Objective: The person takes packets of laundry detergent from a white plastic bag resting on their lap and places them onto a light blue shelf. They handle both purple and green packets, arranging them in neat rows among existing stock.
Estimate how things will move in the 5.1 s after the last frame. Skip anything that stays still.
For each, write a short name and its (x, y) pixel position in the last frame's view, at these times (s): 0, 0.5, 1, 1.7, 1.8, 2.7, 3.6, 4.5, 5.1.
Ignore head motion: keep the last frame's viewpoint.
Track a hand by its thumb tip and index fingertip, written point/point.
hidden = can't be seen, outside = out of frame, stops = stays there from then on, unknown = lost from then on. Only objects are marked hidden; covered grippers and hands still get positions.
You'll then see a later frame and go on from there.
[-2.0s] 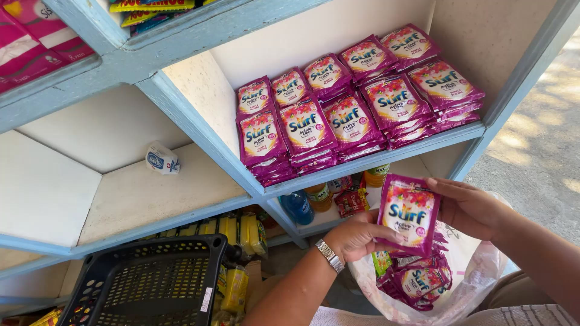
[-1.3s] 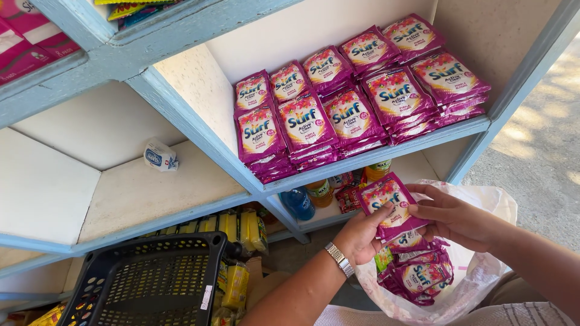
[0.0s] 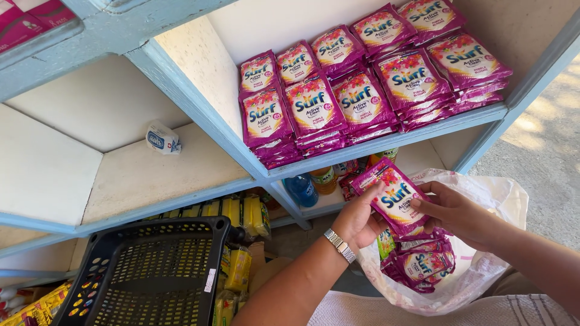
folded strip of purple Surf detergent packets: (394, 197) (400, 194) (404, 185) (427, 184) (428, 177) (357, 86) hidden (319, 105) (319, 105)
left hand: (380, 182)/(391, 184) (363, 176)/(389, 180) (368, 176)/(378, 173) (390, 174)/(397, 170) (383, 163)/(392, 161) (332, 73)/(325, 54) (367, 81)/(353, 62) (377, 132)/(375, 106) (356, 192)/(357, 176)
right hand: (415, 202)/(409, 200) (421, 192)/(416, 183) (439, 189)/(428, 173) (460, 180)/(453, 174) (461, 172)/(449, 174) (377, 97)/(371, 86) (375, 113)/(366, 98) (414, 180)/(393, 171) (404, 245)/(388, 235)

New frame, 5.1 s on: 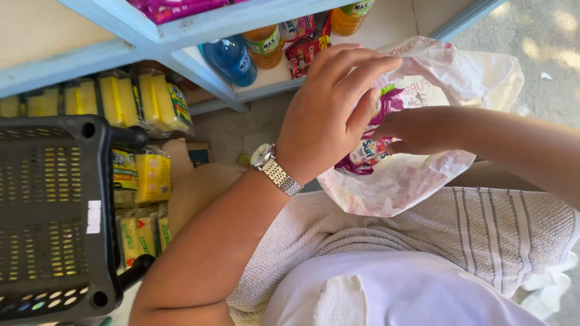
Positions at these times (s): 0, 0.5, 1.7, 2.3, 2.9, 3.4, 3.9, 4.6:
folded strip of purple Surf detergent packets: hidden hidden hidden (382, 115) (401, 99) (387, 103) (402, 97) (401, 86)
left hand: (374, 91)/(391, 63) (375, 98)/(397, 79) (368, 91)/(389, 66) (368, 97)/(384, 73) (400, 96)/(390, 80) (379, 87)/(366, 83) (379, 87)/(374, 88) (376, 64)/(371, 69)
right hand: (387, 154)/(367, 140) (367, 132)/(353, 119) (367, 114)/(360, 106) (397, 127)/(411, 125) (435, 100)/(445, 92) (428, 96)/(428, 87) (438, 93)/(435, 80) (440, 85)/(421, 50)

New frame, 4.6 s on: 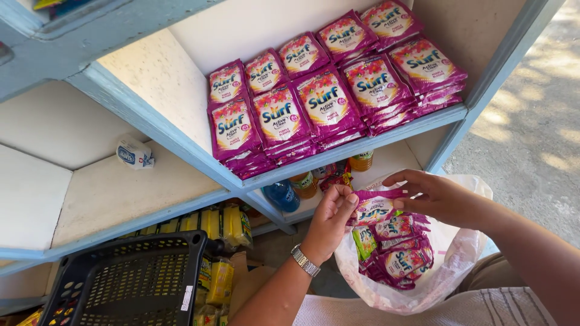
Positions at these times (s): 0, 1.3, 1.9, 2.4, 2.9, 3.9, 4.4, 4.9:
folded strip of purple Surf detergent packets: (374, 207) (383, 200) (384, 215) (415, 199) (386, 223) (378, 215) (389, 216) (393, 239)
left hand: (353, 197)/(353, 199) (367, 209)/(364, 194) (372, 211)/(369, 208) (352, 192)/(387, 223) (345, 185)/(366, 184) (369, 216)/(375, 206) (393, 235)/(390, 207) (388, 235)/(396, 234)
right hand: (397, 205)/(384, 184) (401, 191)/(390, 176) (394, 221)/(386, 192) (431, 192)/(417, 185) (421, 279)/(401, 271) (395, 224)/(387, 213) (386, 194)/(389, 187) (386, 211)/(383, 207)

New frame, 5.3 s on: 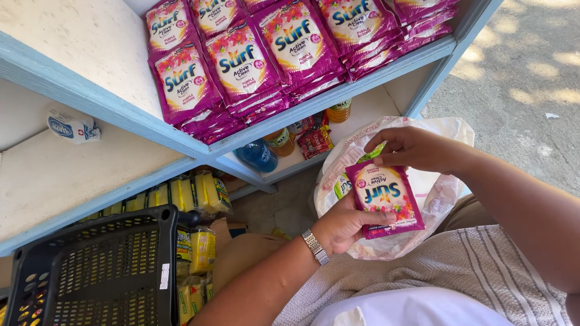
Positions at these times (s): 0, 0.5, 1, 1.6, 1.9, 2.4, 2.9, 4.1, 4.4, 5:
folded strip of purple Surf detergent packets: (383, 197) (381, 198) (358, 148) (355, 153) (354, 153) (356, 153) (356, 150) (347, 141) (352, 106) outside
left hand: (390, 215)/(391, 189) (380, 201)/(385, 187) (331, 151)/(331, 142) (326, 146)/(332, 137) (327, 148)/(331, 136) (326, 148)/(329, 133) (328, 149)/(326, 129) (325, 138)/(321, 107) (334, 88)/(330, 60) outside
right hand: (376, 162)/(366, 157) (377, 168)/(367, 168) (387, 127)/(373, 126) (385, 131)/(377, 134) (384, 131)/(379, 134) (384, 131)/(378, 132) (386, 128)/(379, 130) (376, 133)/(366, 139) (389, 107)/(376, 115) outside

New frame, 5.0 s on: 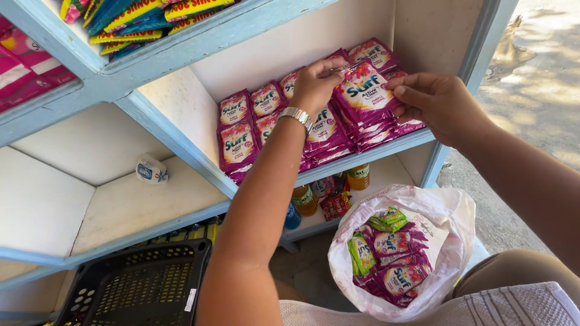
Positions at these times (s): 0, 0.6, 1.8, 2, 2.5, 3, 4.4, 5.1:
left hand: (341, 76)/(343, 64) (338, 82)/(345, 75) unknown
right hand: (400, 88)/(391, 88) (381, 117)/(378, 104) (379, 219)/(372, 204) (371, 258)/(364, 244) (377, 254)/(370, 246) (387, 254)/(379, 250) (387, 222)/(378, 223) (367, 216)/(358, 202)

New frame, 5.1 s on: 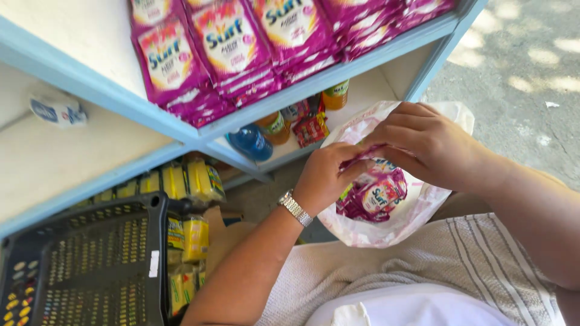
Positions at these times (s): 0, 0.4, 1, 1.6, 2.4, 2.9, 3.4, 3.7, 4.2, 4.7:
folded strip of purple Surf detergent packets: (373, 161) (369, 153) (371, 156) (366, 154) (357, 121) (379, 125) (385, 136) (382, 146) (368, 157) (359, 159)
left hand: (372, 167)/(371, 151) (361, 159)/(358, 151) (359, 156)/(355, 144) (361, 157)/(354, 136) (364, 153)/(347, 125) (381, 178)/(384, 158) (383, 189)/(394, 171) (363, 143)/(392, 149) (318, 123)/(377, 129) (342, 132)/(359, 124)
right hand: (380, 159)/(369, 144) (391, 143)/(386, 131) (385, 148)/(382, 140) (381, 138)/(375, 135) (375, 145)/(358, 123) (391, 125)/(380, 105) (395, 115)/(388, 90) (387, 127)/(382, 103) (385, 155)/(371, 136) (389, 162)/(363, 159)

